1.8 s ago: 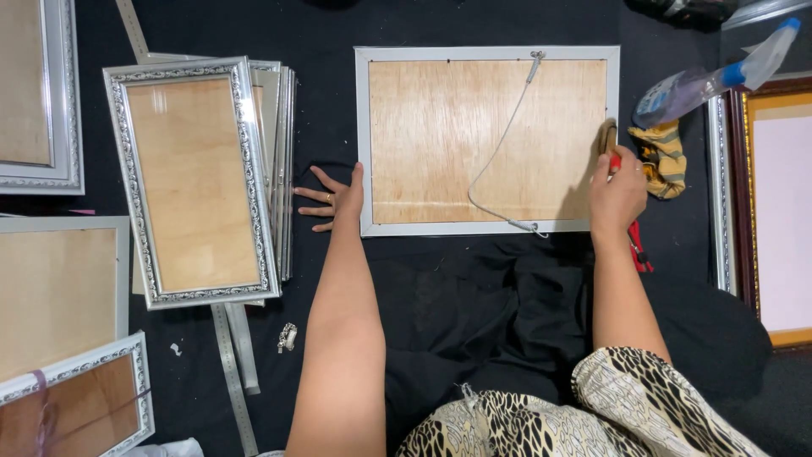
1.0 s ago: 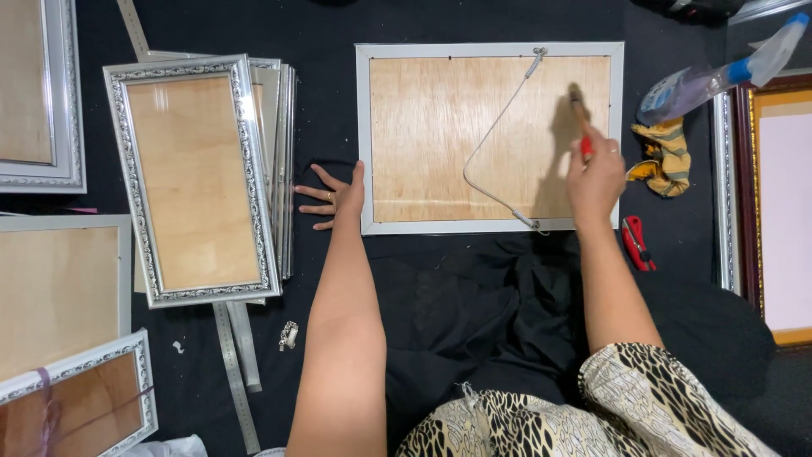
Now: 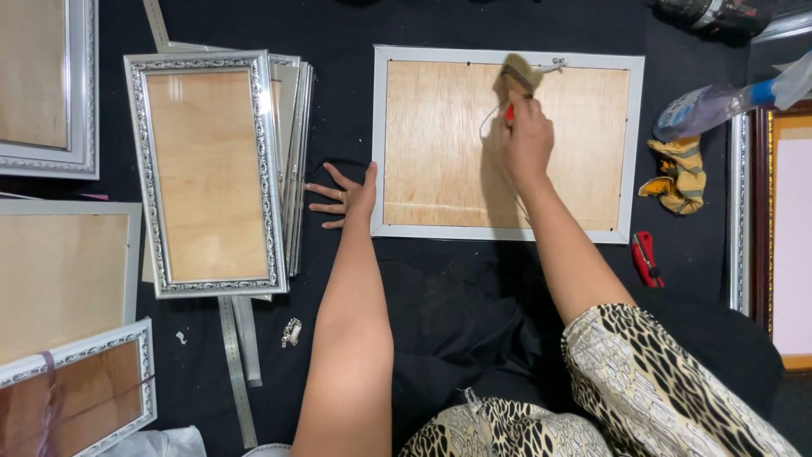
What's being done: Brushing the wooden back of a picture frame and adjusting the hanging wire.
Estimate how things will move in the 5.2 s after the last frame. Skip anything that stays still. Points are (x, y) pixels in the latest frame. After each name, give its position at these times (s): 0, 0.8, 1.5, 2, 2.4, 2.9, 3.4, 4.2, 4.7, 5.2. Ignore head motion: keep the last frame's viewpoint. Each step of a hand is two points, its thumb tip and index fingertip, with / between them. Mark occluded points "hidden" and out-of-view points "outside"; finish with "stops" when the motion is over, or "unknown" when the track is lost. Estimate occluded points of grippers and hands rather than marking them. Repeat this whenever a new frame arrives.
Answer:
paintbrush with red-tipped wooden handle: (516, 89) (502, 83) (399, 95) (403, 232) (410, 250) (534, 133) (640, 87) (628, 108) (621, 197) (624, 253)
right hand: (503, 119)/(511, 94) (492, 103)/(500, 86) (406, 130)/(402, 112) (423, 262)/(418, 248) (426, 274)/(422, 261) (555, 144)/(555, 131) (672, 84)/(666, 87) (629, 125)/(640, 108) (634, 218)/(635, 203) (637, 261)/(642, 254)

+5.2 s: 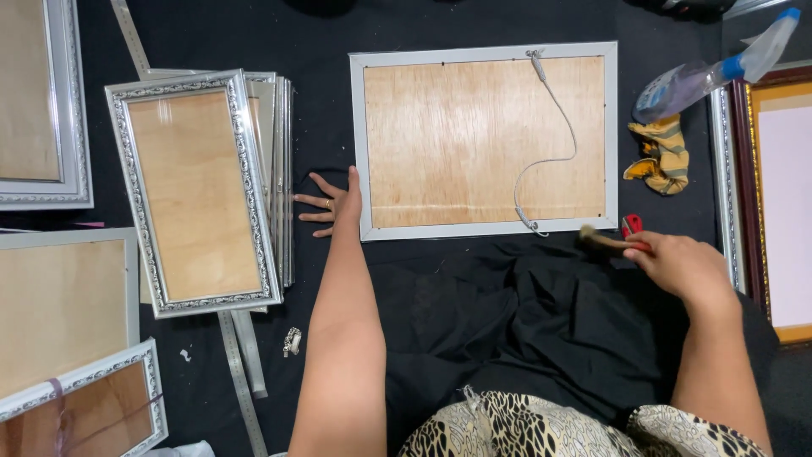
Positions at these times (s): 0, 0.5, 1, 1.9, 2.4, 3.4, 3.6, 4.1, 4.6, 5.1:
paintbrush with red-tipped wooden handle: (614, 242) (619, 209) (716, 150) (676, 161) (688, 138) (680, 174) stops
left hand: (352, 164)/(309, 177) (354, 163)/(310, 176) (353, 164)/(308, 177) (349, 169)/(303, 177) (347, 169)/(306, 169) (352, 168)/(301, 173) (354, 176)/(308, 175) (395, 216)/(370, 185) (420, 240)/(410, 223) (513, 275)/(507, 259)
right hand: (626, 250)/(632, 242) (645, 230)/(643, 213) (690, 177)/(691, 172) (701, 77)/(774, 63) (653, 153)/(682, 121) (582, 179)/(581, 178) (522, 235)/(529, 221) (531, 255)/(542, 248) (533, 267)/(537, 259) (716, 222)/(711, 230)

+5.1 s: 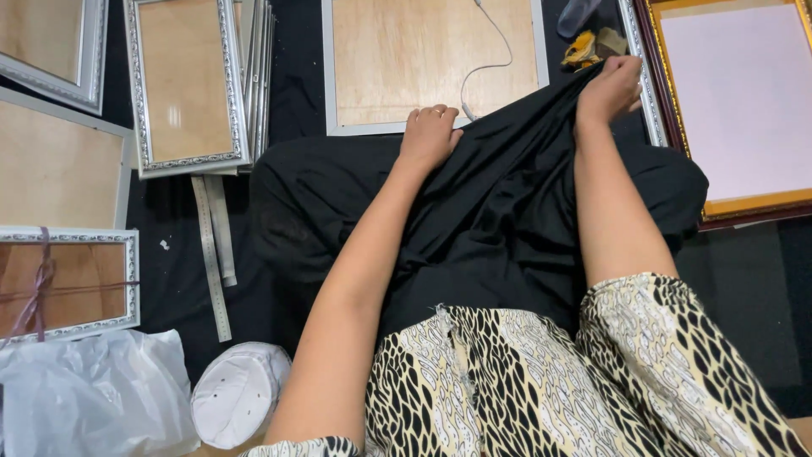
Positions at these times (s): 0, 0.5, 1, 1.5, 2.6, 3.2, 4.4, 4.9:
left hand: (459, 131)/(452, 117) (446, 156)/(433, 163) (434, 121)/(420, 117) (426, 70)/(419, 54) (448, 159)/(433, 158) (436, 159)/(423, 162) (472, 117)/(467, 118) (437, 189)/(431, 191)
right hand: (616, 62)/(612, 67) (521, 109)/(529, 112) (478, 115)/(485, 111) (496, 102)/(503, 99) (467, 164)/(465, 151) (476, 140)/(485, 151) (498, 129)/(488, 141) (512, 95)/(507, 98)

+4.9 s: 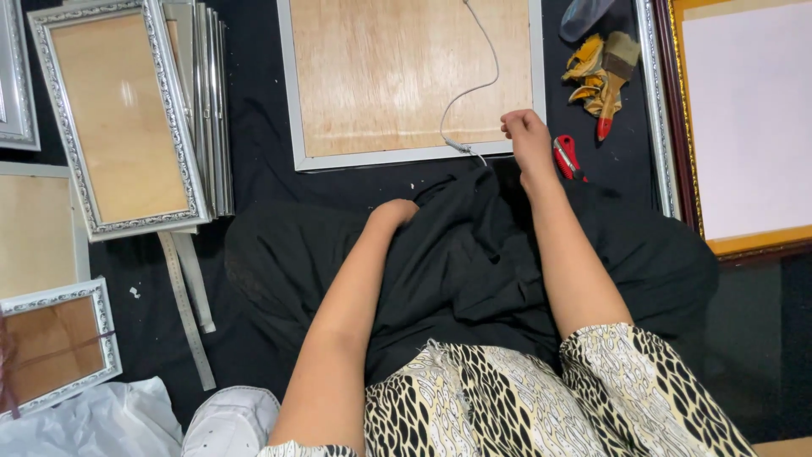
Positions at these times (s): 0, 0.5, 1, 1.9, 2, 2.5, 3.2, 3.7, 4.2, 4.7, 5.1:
left hand: (421, 225)/(416, 221) (456, 150)/(466, 135) (463, 152)/(461, 145) (461, 155)/(458, 147) (463, 153)/(460, 146) (463, 148)/(461, 144) stops
right hand: (509, 117)/(503, 119) (477, 147)/(479, 151) (471, 149)/(470, 141) (469, 155)/(470, 147) (471, 153)/(468, 143) (467, 152)/(469, 145) (476, 148)/(479, 145) (471, 150)/(474, 146) (468, 153)/(471, 144) (467, 153)/(470, 147) (475, 147)/(480, 146)

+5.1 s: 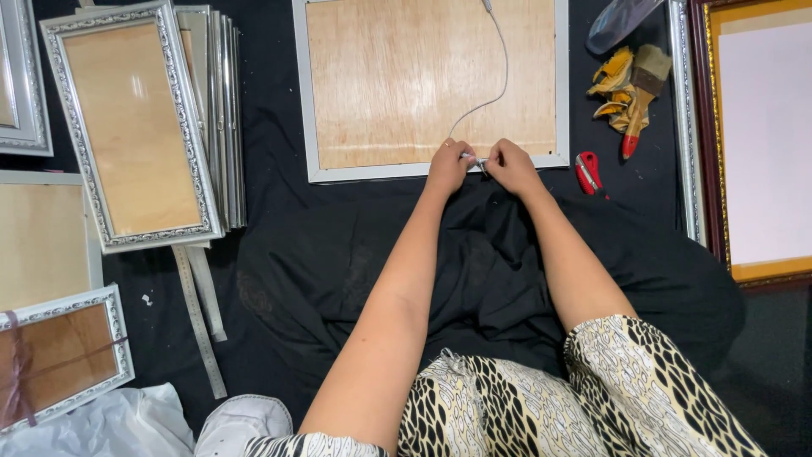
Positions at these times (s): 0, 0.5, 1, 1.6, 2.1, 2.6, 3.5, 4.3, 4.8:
grey hanging wire: (504, 91) (504, 91) (501, 91) (482, 104) (450, 102) (450, 102) (457, 87) stops
left hand: (475, 157)/(472, 155) (475, 155)/(472, 155) (475, 155)/(471, 155) (450, 184)/(448, 160) (460, 227)/(448, 211) (458, 233)/(451, 238) (464, 171)/(464, 164) stops
right hand: (486, 162)/(491, 161) (484, 160)/(487, 159) (487, 151)/(485, 160) (550, 149)/(540, 157) (533, 145)/(519, 157) (510, 148)/(505, 152) (471, 176)/(475, 173) (472, 174)/(475, 166) (473, 170)/(478, 168)

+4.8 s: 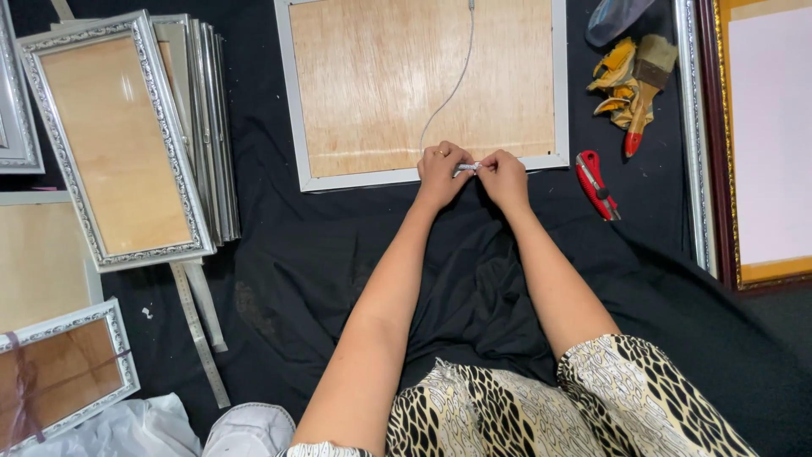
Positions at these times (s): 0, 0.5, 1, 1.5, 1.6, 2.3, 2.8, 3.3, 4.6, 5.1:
right hand: (479, 169)/(484, 167) (488, 161)/(485, 164) (480, 155)/(481, 156) (478, 175)/(479, 169) (482, 167)/(486, 161) (477, 171)/(477, 164) (480, 157)/(484, 164) (481, 161)/(485, 157) (470, 165)/(475, 160) (494, 135)/(502, 159)

